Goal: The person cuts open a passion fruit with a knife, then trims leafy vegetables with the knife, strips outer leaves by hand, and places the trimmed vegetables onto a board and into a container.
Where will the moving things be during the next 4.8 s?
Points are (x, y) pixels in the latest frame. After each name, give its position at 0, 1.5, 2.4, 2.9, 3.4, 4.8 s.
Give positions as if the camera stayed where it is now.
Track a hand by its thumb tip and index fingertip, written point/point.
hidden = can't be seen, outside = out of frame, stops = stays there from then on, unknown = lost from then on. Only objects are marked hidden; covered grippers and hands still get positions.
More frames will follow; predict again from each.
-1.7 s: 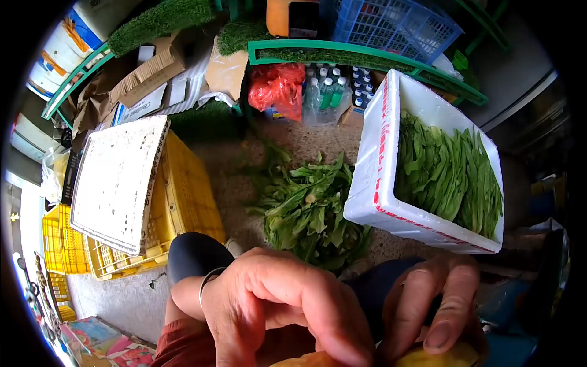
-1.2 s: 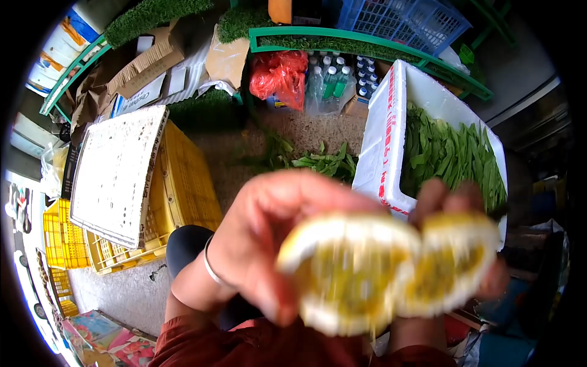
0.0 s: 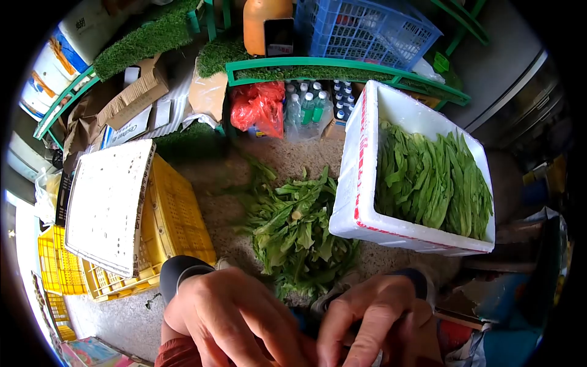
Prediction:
yellow passion fruit: hidden (307, 364) (315, 223) (313, 221) (314, 218) (362, 365)
green-handled knife: hidden hidden (346, 237) (333, 251) (333, 253) (399, 288)
left hand: outside outside (259, 247)/(291, 195) (252, 237)/(296, 190) (251, 235)/(298, 189) outside
right hand: outside outside (372, 208)/(324, 193) (373, 216)/(322, 197) (380, 218)/(329, 196) (430, 333)/(389, 348)

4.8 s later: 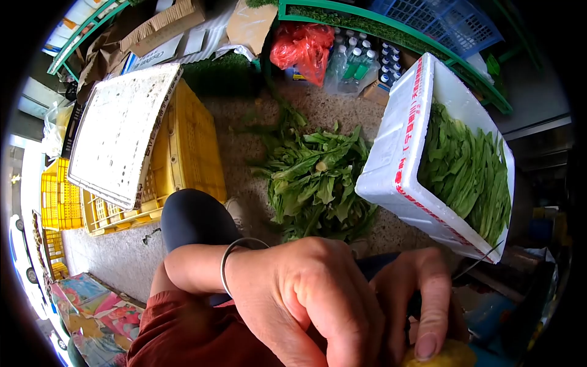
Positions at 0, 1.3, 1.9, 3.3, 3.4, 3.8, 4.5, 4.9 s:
yellow passion fruit: (431, 356) (424, 354) (375, 200) (375, 173) (367, 171) (340, 289) (305, 340) (302, 232)
green-handled knife: (468, 269) hidden (385, 237) (380, 231) (390, 219) (433, 234) (395, 274) (369, 232)
left hand: outside outside/(338, 366) (311, 220)/(348, 175) (319, 180)/(338, 158) (321, 171)/(341, 155) (303, 266)/(323, 250) (271, 324)/(300, 330) (309, 244)/(313, 226)
right hand: (482, 325)/(448, 337) (483, 302)/(444, 327) (442, 222)/(392, 166) (436, 188)/(389, 166) (430, 180)/(390, 161) (432, 296)/(394, 242) (393, 342)/(358, 316) (342, 255)/(336, 229)

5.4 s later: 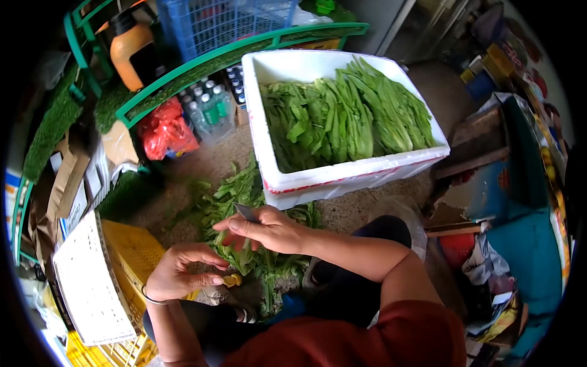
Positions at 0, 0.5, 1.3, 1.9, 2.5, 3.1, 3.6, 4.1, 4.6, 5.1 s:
green-handled knife: (251, 217) (307, 158) (395, 115) (221, 218) (203, 239) (224, 228) (235, 196) (236, 217) (205, 214) (227, 213)
slim lettuce head: (383, 112) (383, 112) (367, 100) (201, 208) (177, 214) (153, 208) (172, 191) (168, 202) (161, 207) (154, 208)
left hand: (224, 283)/(223, 269) (238, 280)/(240, 261) (229, 282)/(228, 259) (189, 231)/(204, 221) (153, 219)/(166, 212) (154, 230)/(154, 207) (177, 231)/(175, 211) (161, 216)/(167, 208) (157, 217)/(164, 207) (154, 220)/(157, 212)
right hand: (232, 224)/(219, 228) (286, 162)/(288, 154) (374, 104)/(377, 110) (201, 236)/(204, 229) (190, 229)/(184, 209) (213, 202)/(208, 218) (209, 212)/(207, 192) (215, 203)/(215, 188) (199, 221)/(202, 192) (210, 201)/(208, 195)

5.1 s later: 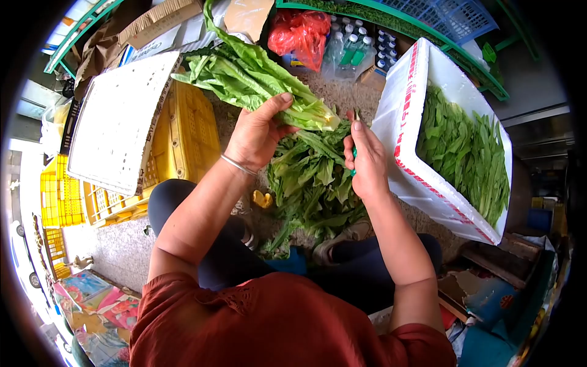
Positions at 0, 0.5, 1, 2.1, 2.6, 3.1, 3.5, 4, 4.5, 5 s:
green-handled knife: (354, 147) (347, 144) (356, 135) (349, 143) (337, 114) (345, 156) (328, 170) hidden hidden hidden
slim lettuce head: (261, 87) (283, 91) (273, 89) (243, 83) (255, 92) (139, 79) (110, 139) (148, 141) stops
white foam board: (121, 122) (121, 122) (121, 122) (121, 122) (121, 122) (121, 122) (121, 122) (118, 115) (124, 135) (115, 168)
left hand: (285, 96)/(289, 92) (306, 118)/(303, 104) (296, 103)/(294, 95) (279, 108)/(278, 80) (299, 118)/(294, 88) (210, 71)/(204, 59) (124, 105)/(135, 105) (152, 141)/(145, 137) (145, 196)/(143, 187) (180, 154)/(175, 135)
right hand: (352, 125)/(345, 118) (330, 140)/(332, 140) (334, 126)/(336, 124) (333, 142)/(337, 144) (342, 119)/(341, 106) (346, 130)/(333, 136) (322, 140)/(314, 145) (300, 146)/(294, 143) (490, 201)/(496, 202) (508, 203)/(503, 207)

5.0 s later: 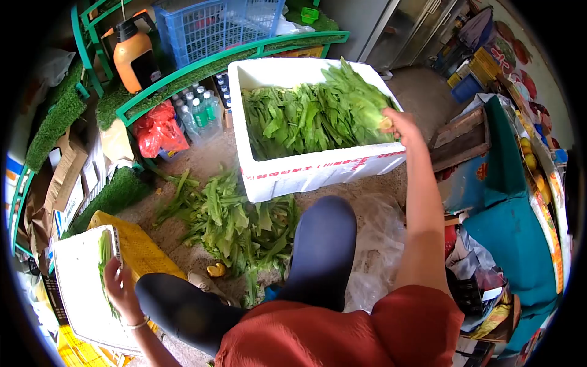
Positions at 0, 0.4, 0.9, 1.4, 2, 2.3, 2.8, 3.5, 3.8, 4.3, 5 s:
green-handled knife: hidden (292, 141) (207, 225) (197, 228) (223, 231) (233, 240) (226, 219) (238, 207) (228, 228) (218, 224) (217, 221)
large lettuce head: (362, 99) (206, 139) (175, 221) (179, 227) (170, 219) (156, 216) (146, 211) (154, 216) (147, 215) (159, 224) (165, 229)
left hand: (122, 270)/(114, 260) (176, 210)/(191, 188) (162, 219)/(179, 208) (166, 224)/(183, 214) (170, 225)/(177, 216) (177, 227)/(165, 220) (162, 237)/(162, 211) (177, 228)/(169, 216) (176, 235)/(168, 214) (155, 229)/(174, 210) (158, 229)/(178, 214)
right hand: (382, 112)/(384, 119) (274, 146)/(275, 153) (200, 231)/(202, 206) (195, 234)/(197, 209) (213, 219)/(218, 219) (220, 220)/(223, 224) (204, 225)/(202, 214) (223, 206)/(224, 205) (214, 211)/(211, 215) (211, 221)/(210, 209) (210, 219)/(208, 207)

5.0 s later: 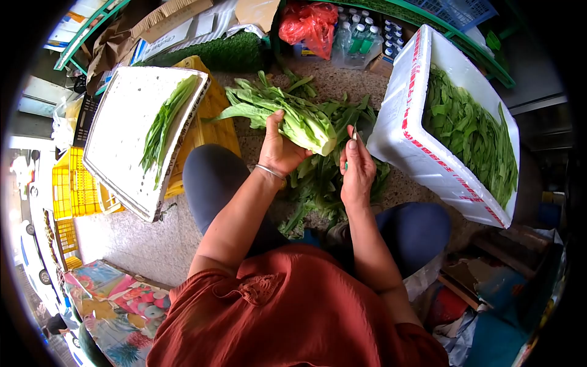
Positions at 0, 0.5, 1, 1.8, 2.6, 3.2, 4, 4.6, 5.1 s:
green-handled knife: (351, 149) (344, 150) (352, 159) (398, 160) (349, 165) (358, 154) (349, 158) (349, 140) (368, 157)
large lettuce head: (283, 115) (283, 104) (275, 98) (290, 100) (290, 100) (272, 106) (274, 101) (275, 100) (274, 109)
left hand: (279, 110)/(307, 110) (300, 120)/(311, 111) (287, 134)/(307, 104) (287, 134)/(306, 105) (289, 137)/(307, 110) (291, 123)/(298, 108) (300, 118)/(297, 102) (296, 125)/(298, 104) (279, 109)/(289, 99)
right hand: (349, 142)/(349, 129) (340, 152)/(348, 143) (339, 150)/(338, 147) (384, 141)/(392, 132) (337, 156)/(333, 155) (345, 150)/(346, 152) (343, 151)/(342, 152) (331, 136)/(338, 131) (355, 156)/(355, 156)

